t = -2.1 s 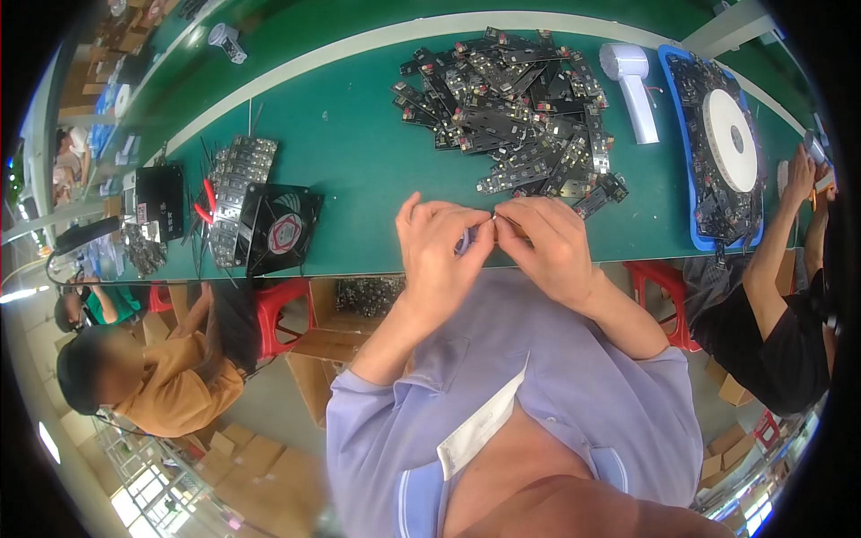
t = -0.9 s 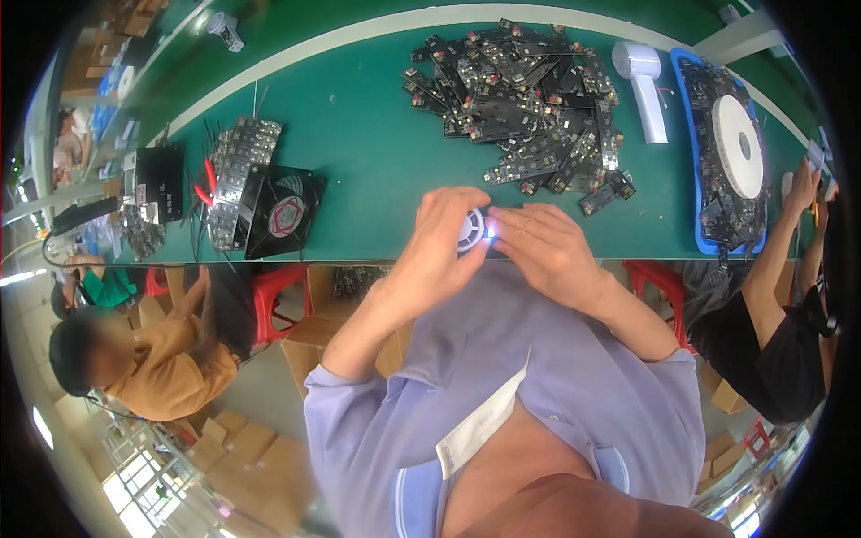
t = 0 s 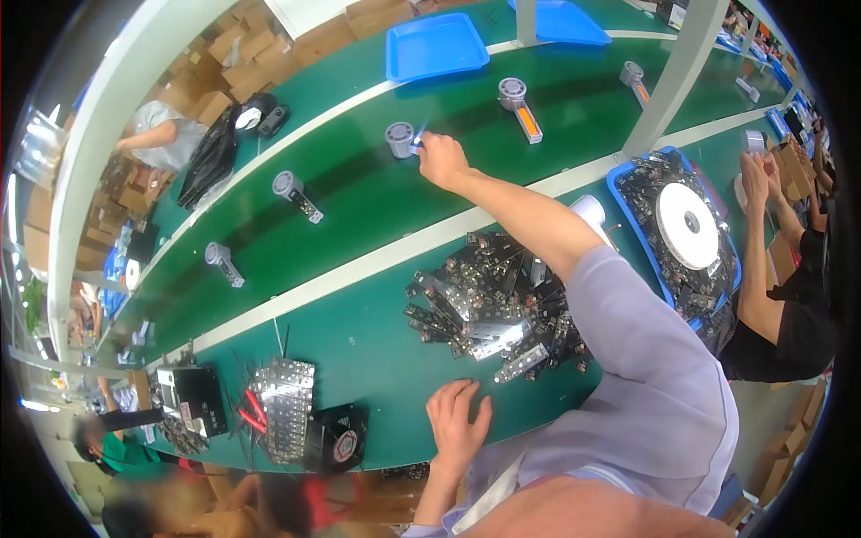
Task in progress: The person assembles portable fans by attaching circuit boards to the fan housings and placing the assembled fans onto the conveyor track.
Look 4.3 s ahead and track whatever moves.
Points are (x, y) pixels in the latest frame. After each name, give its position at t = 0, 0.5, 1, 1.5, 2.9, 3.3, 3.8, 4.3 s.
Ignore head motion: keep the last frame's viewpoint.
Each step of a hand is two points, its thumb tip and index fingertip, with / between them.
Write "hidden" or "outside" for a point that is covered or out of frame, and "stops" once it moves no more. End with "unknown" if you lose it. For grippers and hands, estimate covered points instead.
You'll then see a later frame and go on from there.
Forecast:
lavender handheld fan housing: (519, 109) (501, 110) (495, 423) (498, 417) (516, 416) (511, 420) (510, 419) hidden
narrow black circuit board: (426, 144) (430, 164) (430, 164) (430, 164) hidden hidden hidden hidden
narrow black circuit board: hidden hidden (595, 343) (597, 335) (542, 395) (535, 406) (531, 406) (529, 410)
left hand: (485, 400)/(476, 384) (472, 400)/(463, 389) (485, 431)/(457, 411) (489, 424)/(461, 403) (508, 417)/(506, 412) (504, 410)/(504, 404) stops
right hand: (415, 153)/(419, 146) (505, 131)/(515, 117) (590, 382)/(581, 365) (600, 319)/(591, 323) (539, 396)/(525, 387) (522, 406)/(518, 393) (518, 406)/(514, 393) (521, 409)/(514, 400)

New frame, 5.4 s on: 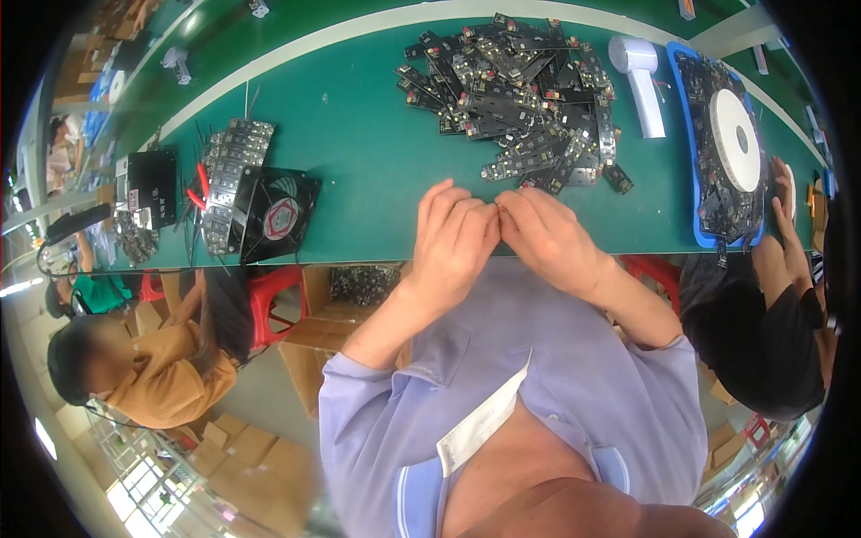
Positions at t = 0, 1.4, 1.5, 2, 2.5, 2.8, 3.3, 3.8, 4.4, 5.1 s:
lavender handheld fan housing: hidden (485, 235) (484, 234) (504, 234) (491, 235) hidden hidden hidden (500, 234) (493, 230)
left hand: (490, 217)/(495, 209) (496, 231)/(497, 224) (499, 233)/(498, 223) (493, 223)/(495, 216) (496, 227)/(493, 219) (497, 221)/(499, 216) (497, 225)/(502, 218) (495, 227)/(500, 218) (490, 239)/(491, 230) (485, 249)/(491, 240)
right hand: (507, 220)/(500, 199) (521, 224)/(516, 208) (522, 220)/(521, 203) (522, 228)/(521, 209) (520, 229)/(521, 210) (519, 226)/(520, 203) (520, 224)/(522, 207) (511, 227)/(512, 206) (522, 247)/(522, 224) (522, 238)/(531, 222)

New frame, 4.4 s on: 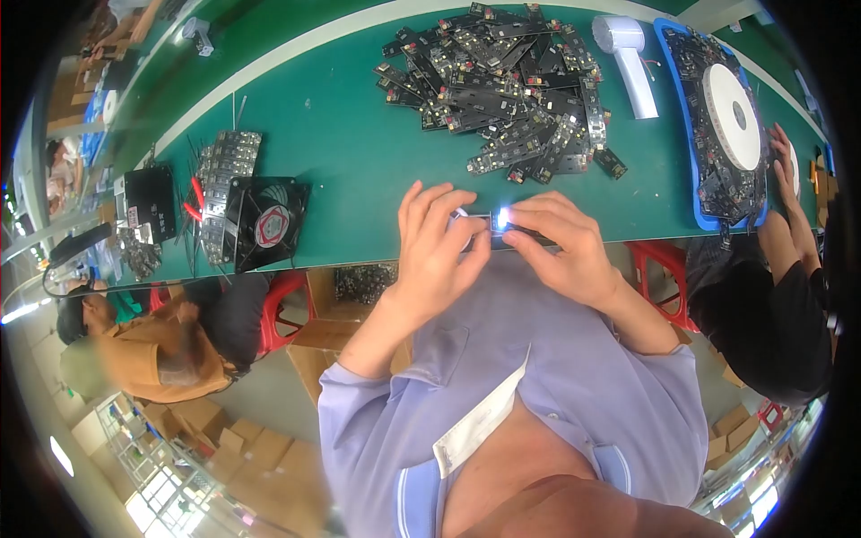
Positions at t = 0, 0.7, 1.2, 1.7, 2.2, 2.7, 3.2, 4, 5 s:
lavender handheld fan housing: (484, 229) (478, 224) (479, 227) (496, 227) outside outside outside outside hidden
lavender handheld fan housing: hidden hidden hidden hidden outside outside (498, 130) (470, 214) (494, 210)
narrow black circuit board: (525, 229) (522, 223) (500, 227) (511, 226) outside outside outside outside hidden
narrow black circuit board: hidden hidden hidden hidden hidden hidden hidden (643, 164) (531, 193)
left hand: (479, 234)/(478, 224) (475, 244)/(479, 234) (474, 239)/(478, 222) (475, 241)/(477, 223) (440, 198)/(433, 174) (443, 191)/(439, 166) (451, 202)/(388, 139) (441, 222)/(429, 181) (490, 213)/(491, 193)
right hand: (510, 240)/(508, 216) (510, 231)/(518, 214) (496, 243)/(494, 224) (526, 245)/(520, 218) outside outside (530, 168)/(514, 132) (660, 182)/(661, 160) (531, 204)/(518, 179)

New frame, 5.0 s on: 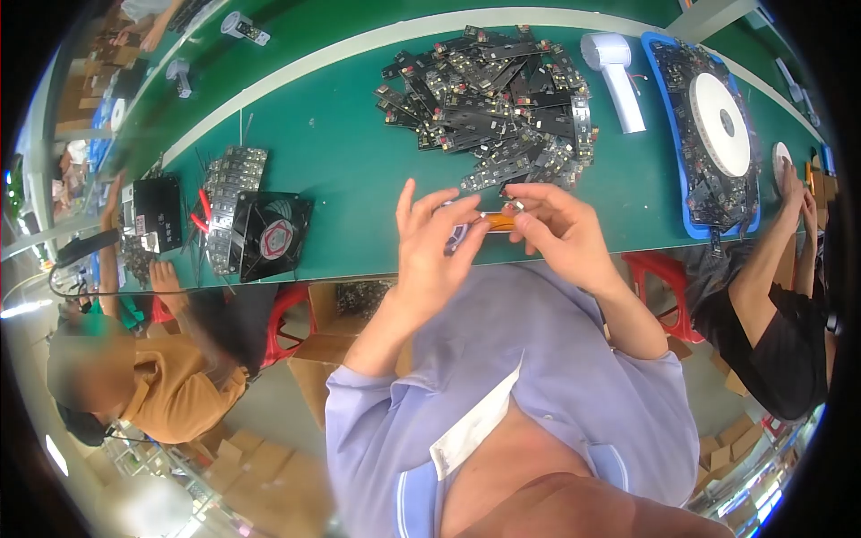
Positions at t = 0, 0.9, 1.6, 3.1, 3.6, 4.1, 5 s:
narrow black circuit board: (519, 208) (530, 227) (523, 231) (516, 228) stops

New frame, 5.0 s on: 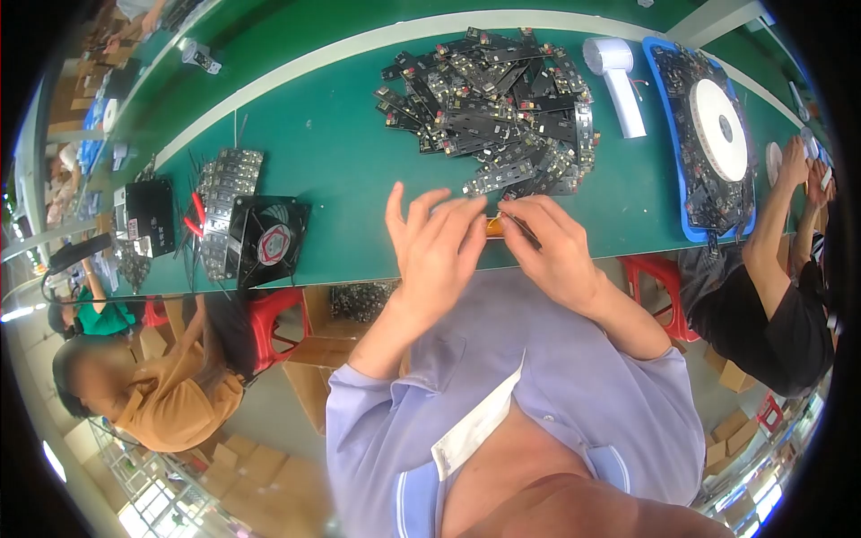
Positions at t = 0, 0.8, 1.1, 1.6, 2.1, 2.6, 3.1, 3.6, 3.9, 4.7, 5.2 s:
lavender handheld fan housing: (487, 229) (479, 239) (483, 236) (489, 232) (495, 228) (479, 225) (477, 229) (476, 215) outside outside outside
lavender handheld fan housing: (664, 4) (664, 4) (664, 4) (664, 4) (664, 4) (664, 4) (664, 4) (664, 4) (664, 4) outside (468, 238)
narrow black circuit board: (522, 229) (524, 235) (521, 236) (516, 230) (520, 223) (518, 227) (499, 226) (509, 219) outside outside outside
left hand: (477, 220)/(480, 199) (488, 229)/(486, 223) (486, 228)/(490, 223) (489, 229)/(493, 222) (486, 233)/(490, 228) (463, 249)/(476, 233) (475, 240)/(477, 218) (477, 267)/(483, 258) (458, 231)/(451, 204) (453, 220)/(443, 198) (443, 252)/(429, 203)
right hand: (507, 224)/(506, 202) (507, 229)/(506, 207) (507, 230)/(503, 206) (508, 230)/(507, 207) (520, 236)/(520, 217) (512, 241)/(512, 223) (501, 245)/(492, 227) (528, 239)/(510, 216) outside outside (513, 218)/(506, 201)

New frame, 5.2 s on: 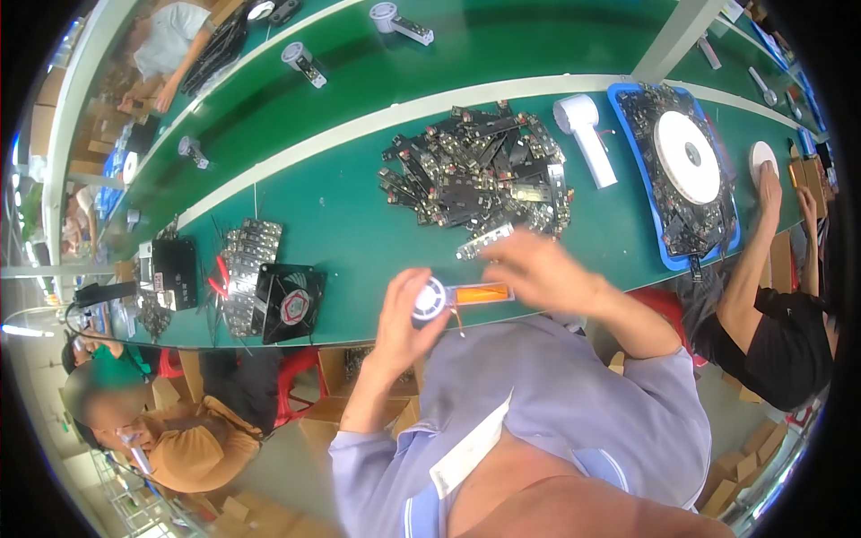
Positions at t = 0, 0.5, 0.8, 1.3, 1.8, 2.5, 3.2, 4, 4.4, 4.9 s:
lavender handheld fan housing: (460, 296) (469, 287) (470, 285) (475, 281) (469, 282) (480, 282) (467, 287) hidden hidden (474, 283)
narrow black circuit board: hidden (510, 160) (529, 224) (510, 265) (501, 262) (525, 237) (497, 272) (492, 274) (491, 276) (509, 274)
left hand: (443, 310)/(426, 269) (461, 310)/(459, 298) (464, 305)/(469, 301) (465, 291)/(467, 275) (461, 274)/(459, 269) (470, 277)/(466, 273) (472, 277)/(469, 274) (472, 276)/(472, 271) (470, 280)/(472, 271) (472, 290)/(475, 281)
right hand: (497, 276)/(490, 262) (515, 161)/(504, 145) (529, 195)/(517, 177) (505, 246)/(490, 247) (489, 267)/(480, 252) (528, 213)/(509, 210) (489, 273)/(485, 257) (486, 277)/(484, 260) (483, 279)/(481, 264) (494, 271)/(492, 256)

